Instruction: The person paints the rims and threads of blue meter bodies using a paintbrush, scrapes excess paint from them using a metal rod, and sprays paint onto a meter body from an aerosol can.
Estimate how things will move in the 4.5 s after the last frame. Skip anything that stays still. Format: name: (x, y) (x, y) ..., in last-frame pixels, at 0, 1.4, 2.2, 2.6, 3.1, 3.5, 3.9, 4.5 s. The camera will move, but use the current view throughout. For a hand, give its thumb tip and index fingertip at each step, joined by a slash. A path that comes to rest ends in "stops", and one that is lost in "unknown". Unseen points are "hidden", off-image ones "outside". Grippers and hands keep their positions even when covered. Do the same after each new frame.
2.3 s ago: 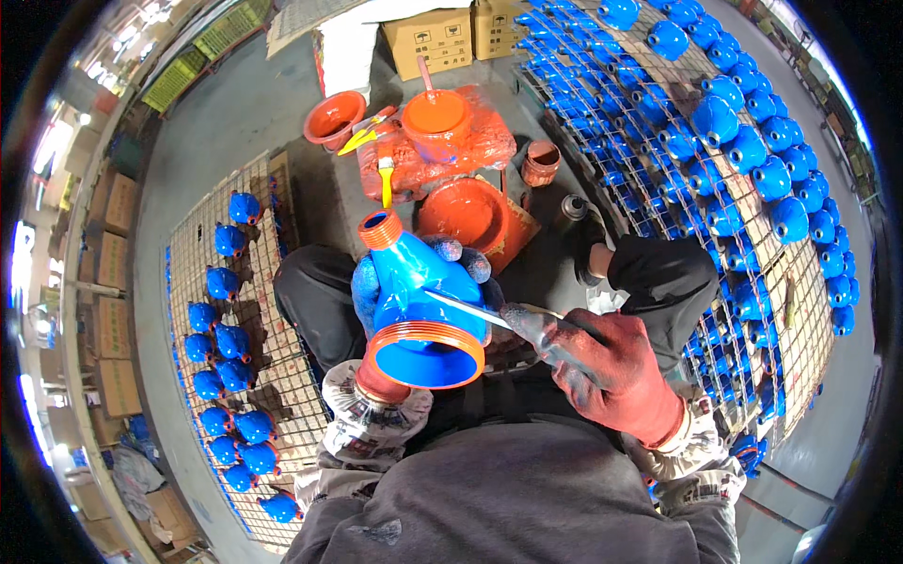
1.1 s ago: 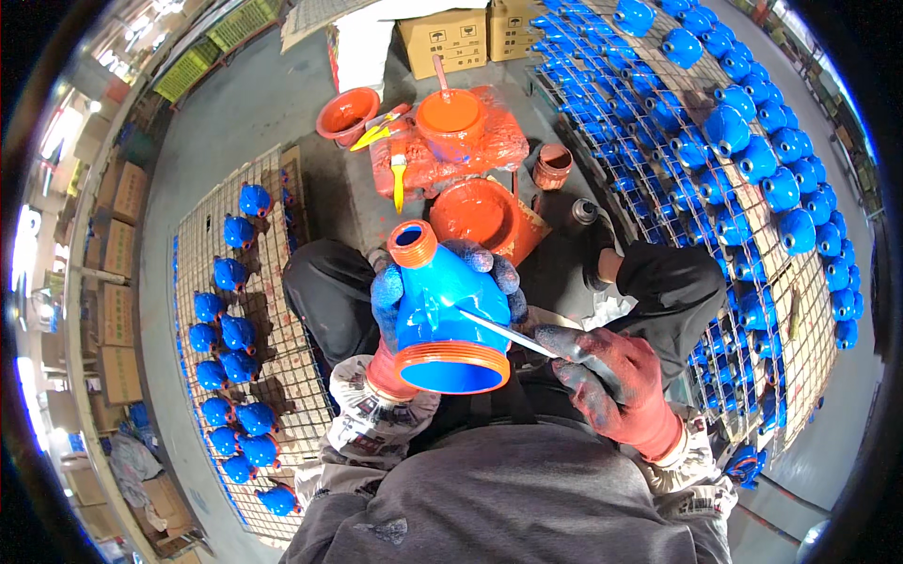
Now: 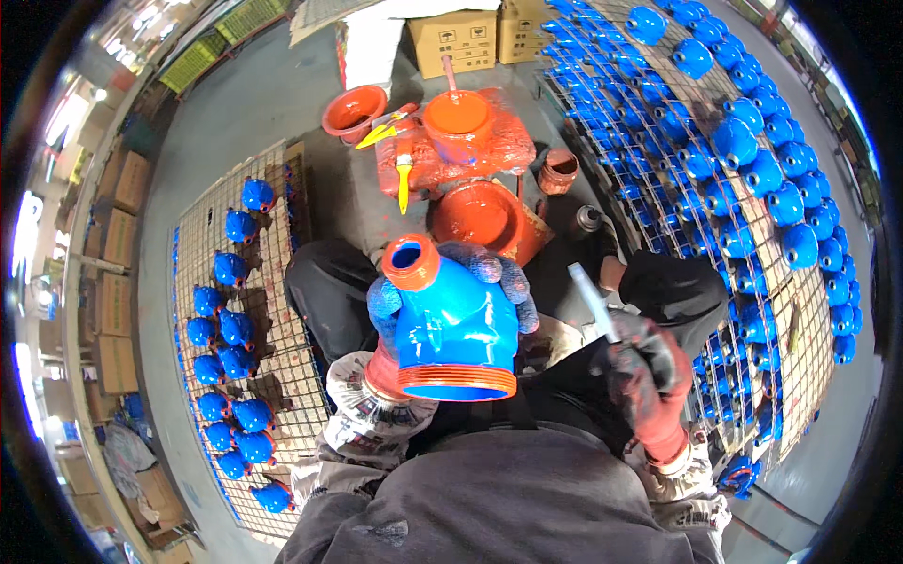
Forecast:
blue meter body with orange threads: (451, 321) (529, 205) (421, 66) (418, 106) (454, 170) (492, 231) (549, 262) (549, 272)
flat metal scraping rod: (595, 305) (671, 275) (695, 267) (684, 265) (626, 262) (553, 274) (578, 270) (577, 281)
left hand: (378, 283)/(484, 267) (484, 165)/(552, 152) (336, 85)/(411, 46) (333, 100)/(413, 50) (389, 162)/(429, 121) (470, 210)/(453, 157) (524, 226)/(513, 173) (549, 285)/(520, 215)
right hand: (614, 376)/(619, 338) (634, 332)/(640, 276) (663, 305)/(656, 283) (660, 304)/(649, 281) (623, 336)/(633, 268) (581, 357)/(592, 302) (593, 365)/(621, 317) (600, 367)/(620, 336)

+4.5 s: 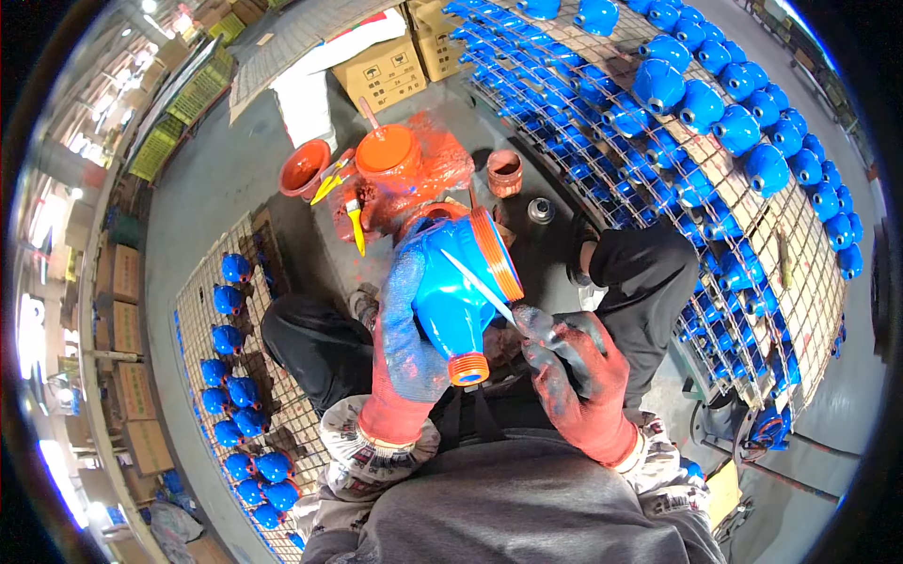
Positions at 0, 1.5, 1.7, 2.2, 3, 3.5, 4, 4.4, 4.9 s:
blue meter body with orange threads: (461, 286) (458, 315) (448, 306) (441, 303) (449, 306) (432, 292) (449, 306) (433, 296) (446, 305)
flat metal scraping rod: (483, 289) (462, 315) (501, 306) (480, 326) (459, 323) (477, 328) (469, 313) stops
left hand: (461, 299)/(423, 240) (457, 344)/(426, 277) (435, 334)/(419, 269) (457, 342)/(404, 274) (437, 322)/(421, 267) (440, 305)/(408, 250) (426, 312)/(408, 259) (427, 303)/(400, 256) (440, 315)/(405, 262)
right hand: (533, 368)/(540, 333) (538, 382)/(526, 357) (561, 371)/(549, 334) (536, 393)/(538, 349) (523, 402)/(516, 369) (532, 399)/(523, 356) (533, 397)/(519, 366) (538, 396)/(522, 374) (535, 406)/(523, 373)

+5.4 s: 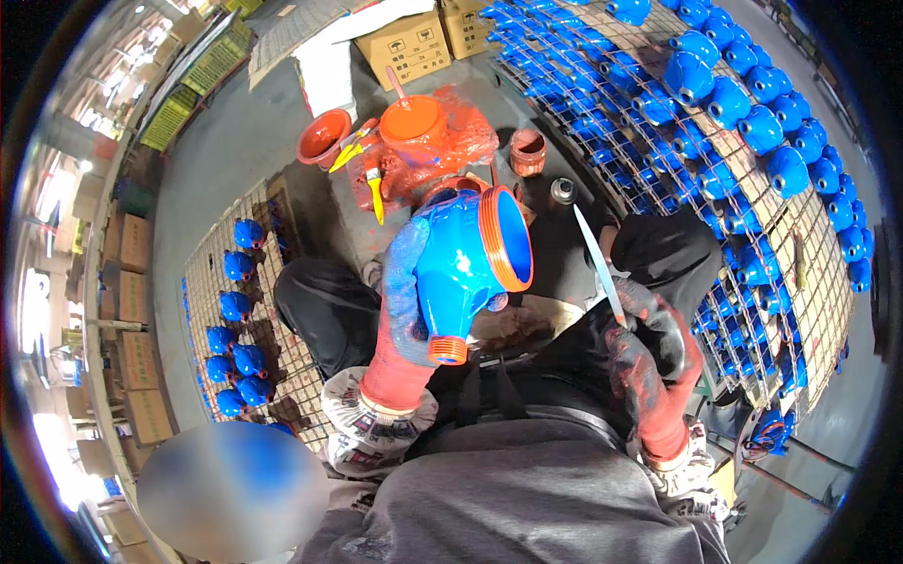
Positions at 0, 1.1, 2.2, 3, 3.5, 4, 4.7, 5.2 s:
blue meter body with orange threads: (466, 265) (454, 336) (445, 337) (442, 336) (444, 335) (448, 342) (451, 348) (452, 350)
flat metal scraping rod: (600, 265) (517, 326) (494, 333) (498, 328) (488, 335) (470, 347) (487, 347) (474, 359)
left hand: (406, 231)/(454, 202) (469, 301)/(509, 277) (442, 296)/(492, 275) (450, 296)/(486, 273) (447, 323)/(478, 282) (451, 334)/(487, 288) (461, 306)/(492, 297) (451, 304)/(488, 296)
right hand: (627, 359)/(628, 304) (641, 313)/(594, 287) (630, 318)/(574, 292) (604, 317)/(559, 300) (599, 316)/(549, 298) (574, 314)/(543, 305) (581, 325)/(563, 315) (575, 325)/(561, 315)

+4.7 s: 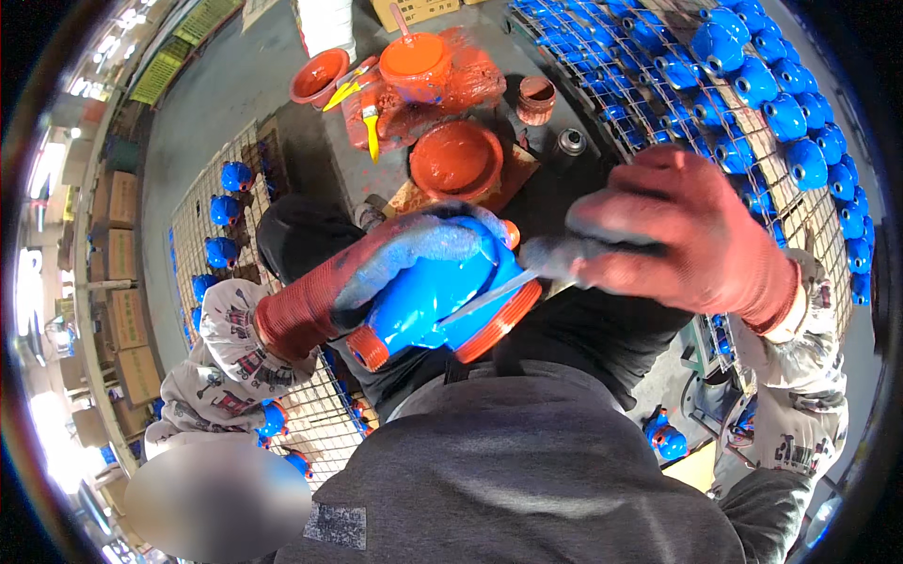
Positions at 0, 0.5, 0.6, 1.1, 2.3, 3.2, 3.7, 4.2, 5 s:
blue meter body with orange threads: (447, 296) (448, 299) (441, 293) (442, 298) (413, 78) (287, 116) (263, 76) (258, 90) (281, 83)
flat metal scraping rod: (490, 298) (474, 310) (495, 287) (476, 305) hidden hidden hidden hidden hidden
aerosol spray can: (569, 144) (569, 144) (569, 144) (569, 144) (569, 144) (569, 144) (569, 144) (569, 144) (540, 111)
left hand: (461, 248)/(496, 241) (450, 245)/(491, 240) (453, 242)/(490, 243) (455, 248)/(488, 238) (351, 47)/outside (248, 120)/(301, 81) (221, 100)/(280, 62) (218, 98)/(268, 63) (231, 102)/(273, 65)
right hand: (597, 281)/(580, 267) (591, 280)/(578, 267) (589, 276)/(575, 259) (587, 278)/(566, 261) (695, 203)/(696, 187) (797, 298)/(809, 298) (775, 238)/(789, 211) (590, 170)/(603, 134) (598, 147)/(623, 131)

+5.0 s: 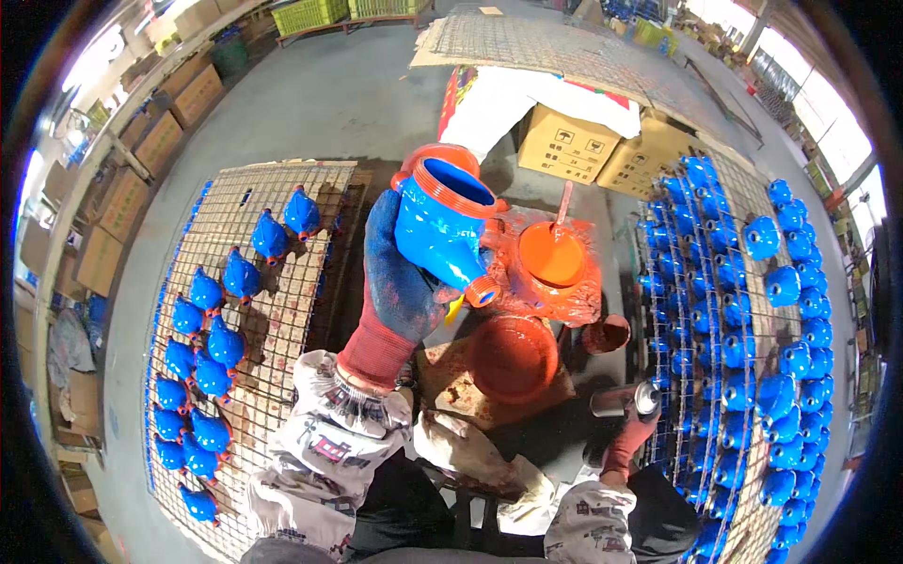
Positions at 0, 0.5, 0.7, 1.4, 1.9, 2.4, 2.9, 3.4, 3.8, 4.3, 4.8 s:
blue meter body with orange threads: (443, 226) (394, 245) (365, 244) (357, 242) (382, 243) (386, 244) (385, 246) (384, 247) (388, 251) (393, 252) (394, 265)
aerosol spray can: (624, 400) (763, 462) (704, 474) outside outside outside outside outside (505, 538) (550, 493) (598, 434)
left hand: (376, 195)/(447, 188) (335, 213)/(437, 188) (320, 216)/(419, 192) (326, 204)/(376, 186) (360, 207)/(393, 196) (364, 208)/(399, 195) (359, 209)/(401, 193) (355, 208)/(403, 190) (353, 209)/(407, 190) (348, 208)/(408, 187) (344, 212)/(432, 199)
right hand: (630, 404)/(656, 398) (804, 452)/(810, 411) (781, 438)/(790, 393) (568, 500)/(662, 428) (558, 478)/(635, 419) (551, 497)/(637, 412) (537, 486)/(622, 416) (544, 493)/(633, 422) (554, 467)/(637, 413) (571, 444)/(642, 397) (580, 428)/(616, 411)

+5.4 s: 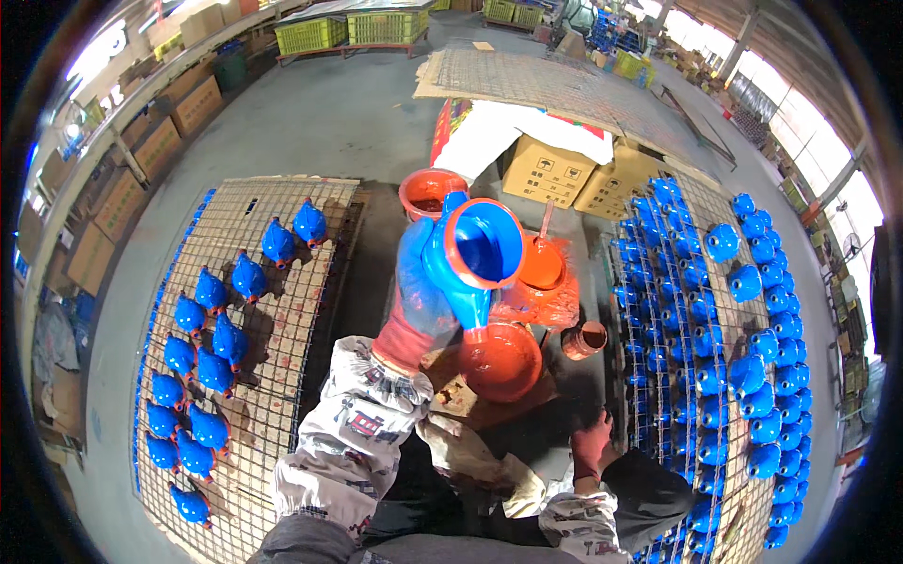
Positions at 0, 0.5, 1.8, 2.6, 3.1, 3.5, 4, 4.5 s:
blue meter body with orange threads: (471, 258) (332, 239) hidden (223, 521) stops
blue meter body with bare threads: (746, 375) (746, 375) (746, 375) (617, 451) (447, 166) (426, 214) (421, 206) (417, 195)
yellow-handled paintbrush: (456, 298) (456, 298) (456, 298) (456, 298) (456, 298) (486, 294) (530, 289) (580, 283)
left hand: (425, 219)/(474, 216) (289, 239)/(325, 206) (177, 368)/(161, 347) (635, 395)/(653, 403) (375, 159)/(482, 149) (353, 187)/(429, 173) (342, 185)/(414, 167) (361, 177)/(429, 168)
right hand: (573, 422)/(599, 407) (566, 421)/(575, 407) (670, 398)/(693, 377) (719, 440)/(699, 413) (513, 353)/(512, 326) (456, 308)/(449, 289) (459, 285)/(459, 265) (573, 282)/(568, 275)

